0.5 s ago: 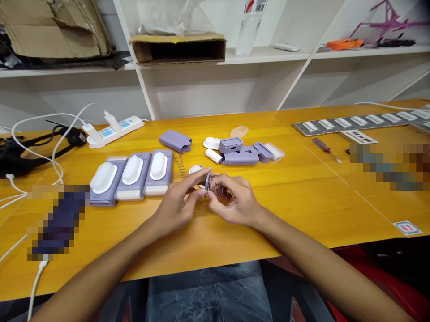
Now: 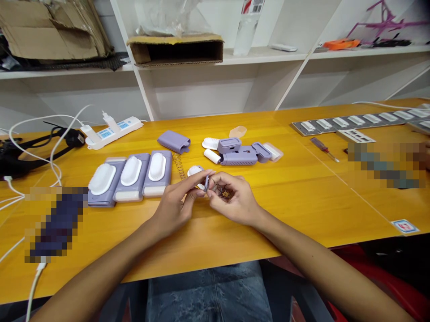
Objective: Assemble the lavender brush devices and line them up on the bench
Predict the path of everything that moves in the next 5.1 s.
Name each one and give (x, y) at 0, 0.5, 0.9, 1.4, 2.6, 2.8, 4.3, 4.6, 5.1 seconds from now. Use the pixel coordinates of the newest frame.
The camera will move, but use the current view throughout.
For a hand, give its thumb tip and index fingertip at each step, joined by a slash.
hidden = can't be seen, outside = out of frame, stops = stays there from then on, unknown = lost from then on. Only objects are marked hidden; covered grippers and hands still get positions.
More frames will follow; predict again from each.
left hand: (200, 191)/(212, 170) (203, 189)/(212, 168) (207, 187)/(210, 170) (206, 185)/(211, 172) (207, 188)/(212, 181) (207, 192)/(213, 177) (205, 194)/(215, 180) (205, 194)/(208, 176) (208, 196)/(206, 181)
right hand: (208, 195)/(212, 194) (207, 196)/(211, 195) (208, 195)/(208, 196) (208, 199)/(206, 201) (205, 198)/(207, 198) (207, 196)/(208, 197) (204, 190)/(207, 188) (205, 190)/(207, 188) (204, 192)/(207, 191)

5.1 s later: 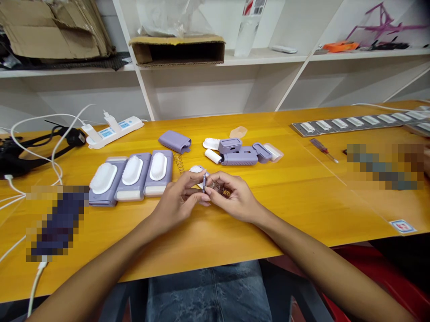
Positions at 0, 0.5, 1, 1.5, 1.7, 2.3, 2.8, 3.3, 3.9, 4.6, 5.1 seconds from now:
left hand: (209, 195)/(208, 181) (208, 195)/(204, 179) (207, 196)/(206, 178) (203, 195)/(210, 180) (202, 194)/(213, 179) (208, 194)/(208, 172) (205, 185)/(206, 170) (208, 191)/(207, 172) (207, 192)/(208, 167) (207, 195)/(209, 174) (206, 195)/(215, 172)

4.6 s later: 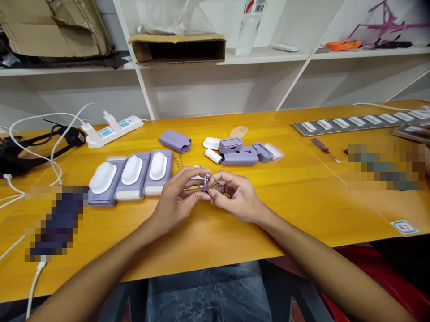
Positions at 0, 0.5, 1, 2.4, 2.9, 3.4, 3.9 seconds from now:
left hand: (207, 195)/(209, 174) (206, 195)/(216, 172) (209, 199)/(217, 175) (206, 194)/(204, 182) (207, 193)/(201, 176) (206, 196)/(208, 179) (207, 199)/(209, 180)

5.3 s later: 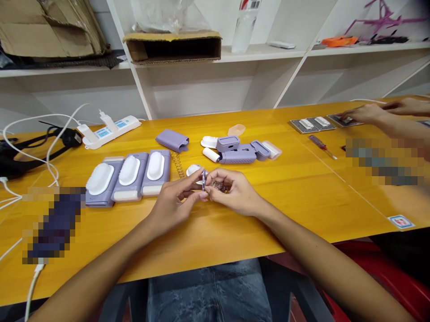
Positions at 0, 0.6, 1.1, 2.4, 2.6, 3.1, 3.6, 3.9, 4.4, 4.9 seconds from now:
metal coil spring: (218, 186) (216, 189) (214, 191) (211, 193) stops
left hand: (204, 193)/(208, 168) (206, 193)/(210, 178) (208, 194)/(213, 187) (201, 192)/(212, 184) (201, 193)/(210, 184) (201, 188)/(203, 183) (202, 186)/(203, 182) (202, 187)/(204, 180) (201, 185)/(201, 167) (201, 186)/(200, 173)
right hand: (204, 192)/(207, 188) (205, 197)/(208, 193) (207, 199)/(207, 198) (203, 199)/(202, 197) (202, 198)/(200, 196) (199, 194)/(199, 191) (200, 192)/(201, 190) (201, 191)/(202, 190) (202, 190)/(202, 187) (201, 193)/(201, 192)

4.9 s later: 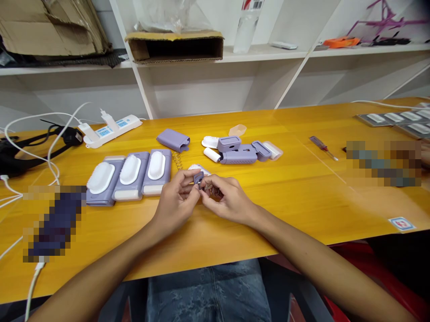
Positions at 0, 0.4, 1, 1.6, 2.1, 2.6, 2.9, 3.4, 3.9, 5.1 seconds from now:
left hand: (202, 186)/(201, 173) (202, 186)/(202, 168) (201, 186)/(206, 166) (202, 187)/(208, 166) (204, 189)/(214, 167) (201, 189)/(211, 166) (200, 189)/(210, 168) (200, 189)/(212, 174) (199, 189)/(211, 177) (198, 189)/(208, 179)

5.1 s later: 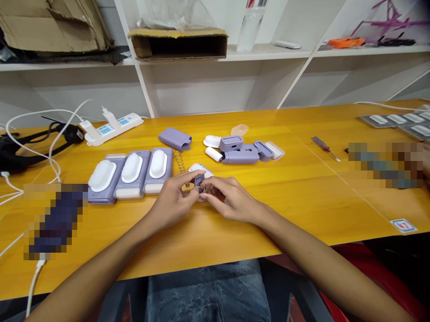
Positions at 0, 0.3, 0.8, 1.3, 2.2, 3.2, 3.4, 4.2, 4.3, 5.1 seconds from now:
left hand: (200, 188)/(210, 178) (201, 187)/(208, 174) (205, 188)/(213, 177) (202, 187)/(212, 178) (207, 185)/(208, 168) (203, 191)/(207, 171) stops
right hand: (203, 196)/(202, 194) (204, 196)/(200, 192) (206, 197)/(201, 193) (205, 196)/(201, 192) (207, 196)/(200, 189) (205, 196)/(202, 184) (205, 196)/(201, 183) (206, 196)/(203, 192) stops

